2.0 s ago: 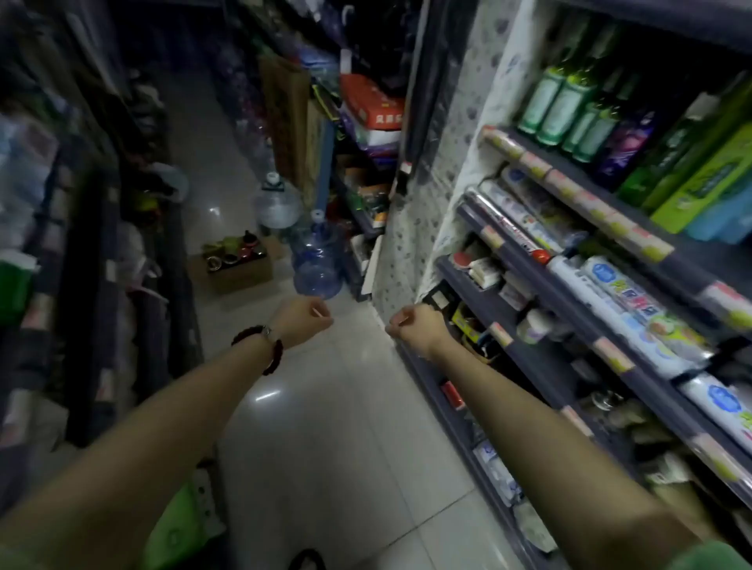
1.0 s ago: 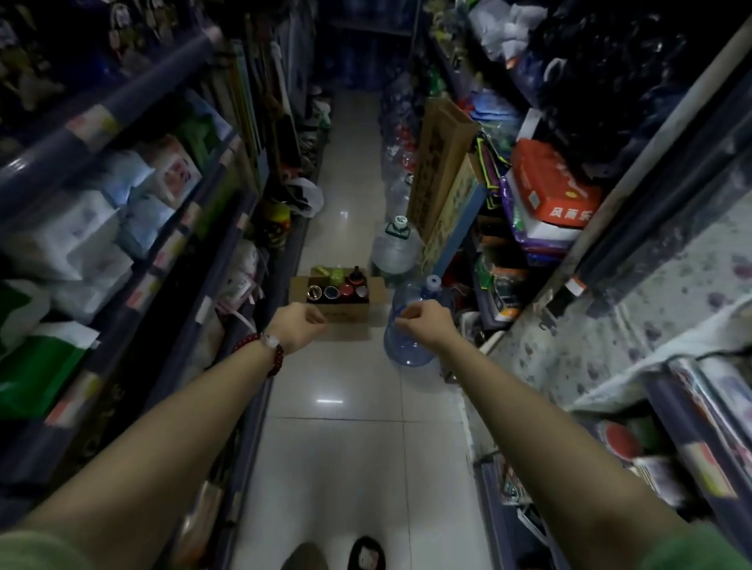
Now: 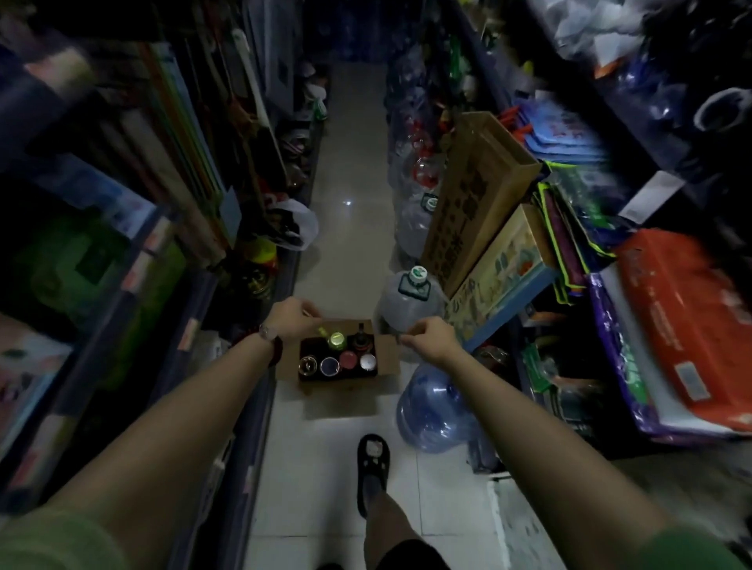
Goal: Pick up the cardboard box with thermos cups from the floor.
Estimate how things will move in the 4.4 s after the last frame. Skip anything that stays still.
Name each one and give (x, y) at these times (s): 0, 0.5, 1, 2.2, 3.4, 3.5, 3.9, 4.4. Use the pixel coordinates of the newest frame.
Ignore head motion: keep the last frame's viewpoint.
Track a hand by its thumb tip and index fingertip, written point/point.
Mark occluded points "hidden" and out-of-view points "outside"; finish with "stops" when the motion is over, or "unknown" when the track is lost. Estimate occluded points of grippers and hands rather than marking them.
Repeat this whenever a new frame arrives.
open cardboard box: (338, 360) (338, 360) (338, 360) (341, 362) (339, 354) (338, 347) (342, 302) (384, 264)
gold thermos cup: (308, 367) (308, 367) (308, 367) (308, 367) (302, 352) (300, 345) (298, 296) (336, 247)
clear glass cup with silver lid: (368, 363) (368, 363) (368, 363) (368, 363) (373, 353) (374, 346) (388, 303) (440, 279)
dark navy thermos cup: (330, 367) (330, 367) (330, 367) (330, 367) (328, 356) (327, 350) (330, 303) (370, 263)
clear bottle with black and orange lid: (362, 342) (362, 342) (362, 342) (362, 342) (361, 328) (361, 319) (376, 271) (432, 239)
left hand: (325, 319)/(320, 319) (320, 262)/(318, 265) (298, 333)/(291, 334) (287, 347)/(277, 347) (287, 326)/(284, 331) (284, 319)/(281, 324) (282, 263)/(279, 269) (324, 215)/(318, 223)
right hand: (399, 334)/(404, 343) (390, 277)/(398, 286) (383, 336)/(387, 338) (387, 341)/(395, 342) (381, 328)/(386, 337) (382, 319)/(388, 329) (404, 274)/(407, 286) (467, 242)/(473, 263)

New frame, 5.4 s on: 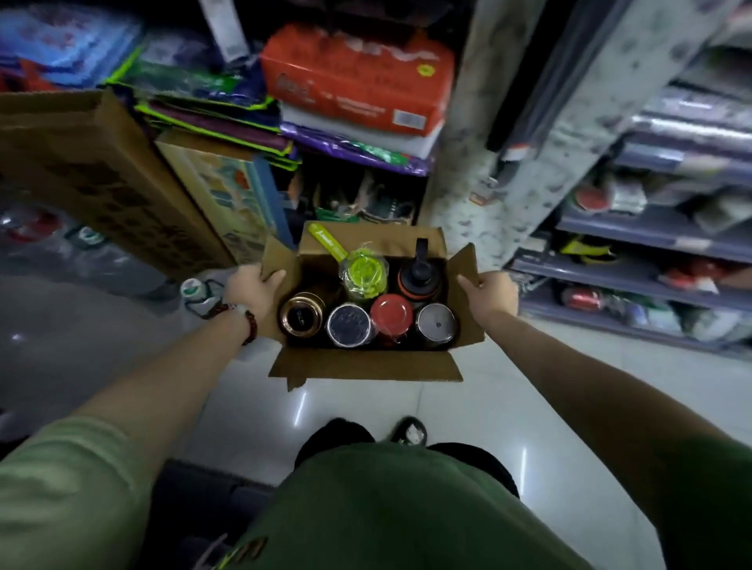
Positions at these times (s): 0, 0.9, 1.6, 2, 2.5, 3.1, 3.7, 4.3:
open cardboard box: (369, 306) (594, 355) (749, 414) outside outside outside outside outside
gold thermos cup: (303, 315) (529, 306) (682, 347) outside outside outside outside outside
clear glass cup with silver lid: (435, 324) (605, 430) (721, 495) outside outside outside outside outside
dark navy thermos cup: (350, 326) (543, 350) (677, 393) outside outside outside outside outside
clear bottle with black and orange lid: (419, 277) (647, 388) outside outside outside outside outside outside
left hand: (281, 270)/(270, 285) (568, 267)/(544, 266) outside/(728, 316) outside outside outside outside outside
right hand: (463, 278)/(480, 298) (697, 427)/(677, 453) outside outside outside outside outside outside

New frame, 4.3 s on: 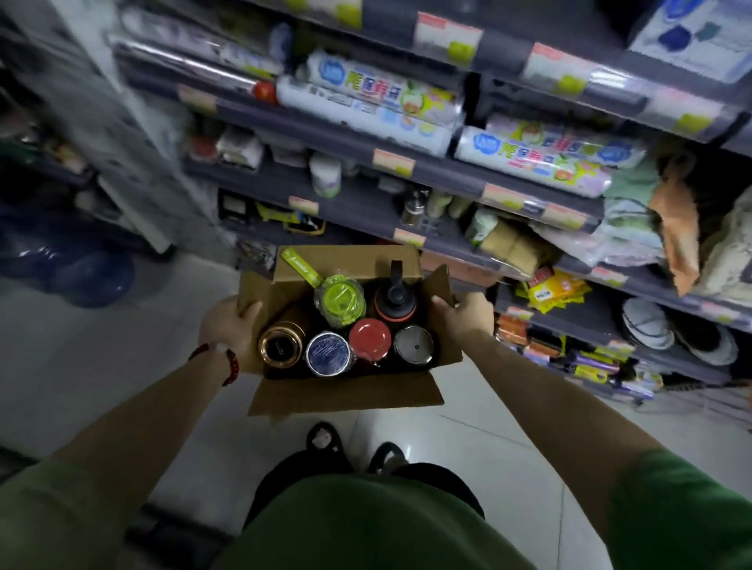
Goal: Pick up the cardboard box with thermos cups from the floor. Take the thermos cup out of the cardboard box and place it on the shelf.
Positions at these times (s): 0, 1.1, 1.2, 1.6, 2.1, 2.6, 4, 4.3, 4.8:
open cardboard box: (348, 333) (224, 366) (224, 375) (229, 399) (222, 404) (218, 399) stops
gold thermos cup: (283, 342) (171, 425) (173, 431) (190, 449) (194, 446) (198, 439) (198, 437) (182, 432) (174, 429)
clear glass cup with silver lid: (414, 346) (256, 308) (252, 317) (242, 353) (238, 370) (235, 369) (227, 373) stops
dark navy thermos cup: (329, 354) (216, 382) (216, 391) (219, 415) (218, 419) (217, 414) (205, 420) stops
clear bottle with black and orange lid: (395, 301) (207, 300) (204, 311) (203, 351) (205, 368) stops
left hand: (256, 301)/(249, 312) (100, 434)/(106, 448) (107, 443)/(113, 459) (141, 465)/(148, 476) (155, 458)/(160, 464) (163, 450)/(166, 456) (201, 429)/(185, 427) (185, 422)/(170, 422) (181, 414)/(167, 422)
right hand: (437, 298)/(443, 316) (226, 268)/(244, 273) (224, 279)/(240, 285) (216, 323)/(225, 326) (219, 347)/(226, 348) (216, 347)/(229, 348) (219, 378)/(213, 365) (215, 376)/(209, 361) (218, 382)/(212, 360)

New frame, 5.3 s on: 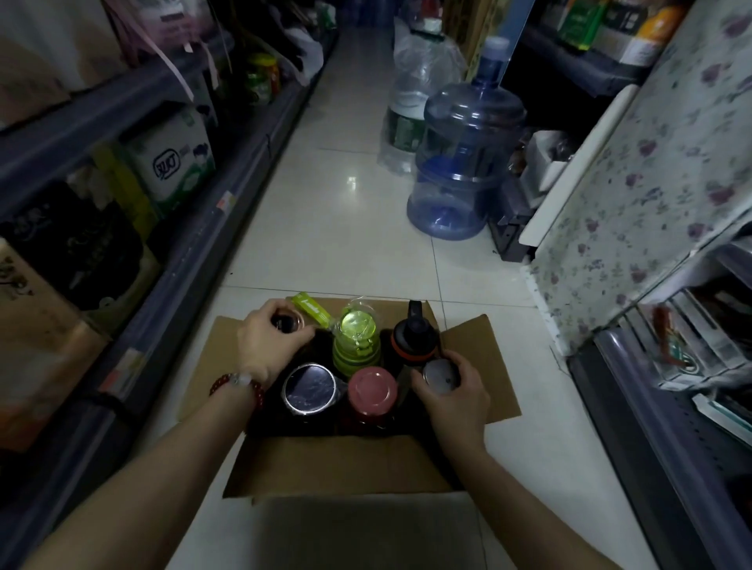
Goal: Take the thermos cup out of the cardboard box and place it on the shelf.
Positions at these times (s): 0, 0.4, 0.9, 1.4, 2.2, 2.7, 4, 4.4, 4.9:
gold thermos cup: (288, 335) (308, 274) hidden hidden hidden hidden hidden hidden hidden
clear glass cup with silver lid: (437, 383) (466, 329) hidden hidden hidden hidden hidden hidden hidden
left hand: (316, 330)/(301, 315) (341, 258)/(322, 230) unknown
right hand: (414, 375)/(441, 349) (445, 296)/(482, 269) unknown

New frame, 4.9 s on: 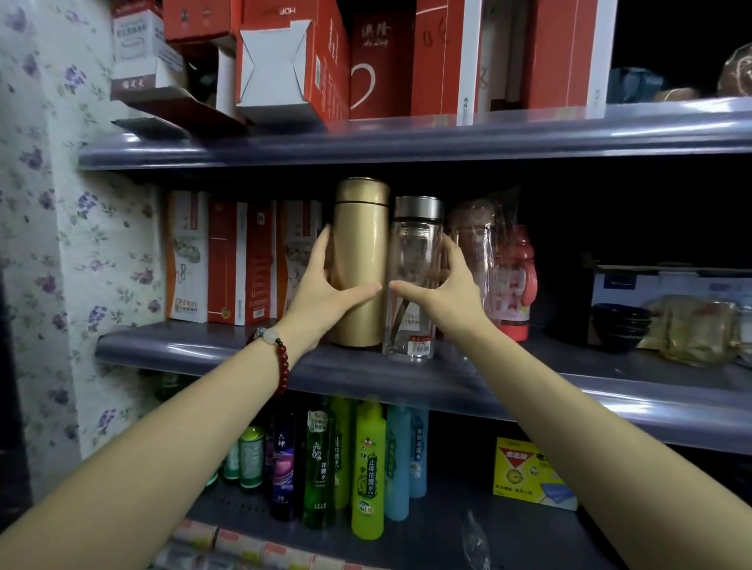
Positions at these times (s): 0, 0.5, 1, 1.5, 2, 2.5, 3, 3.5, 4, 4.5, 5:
gold thermos cup: (360, 263) (354, 272) (351, 274) (321, 297) stops
clear glass cup with silver lid: (414, 279) (405, 277) (404, 279) (393, 281) stops
left hand: (382, 287)/(330, 224) (381, 292)/(331, 236) (373, 305)/(325, 259) (287, 352)/(292, 336) outside/(10, 555) outside unknown
right hand: (391, 282)/(443, 231) (387, 283)/(433, 235) (385, 286)/(431, 261) (343, 350)/(351, 322) (54, 548)/(67, 528) outside outside outside outside outside outside

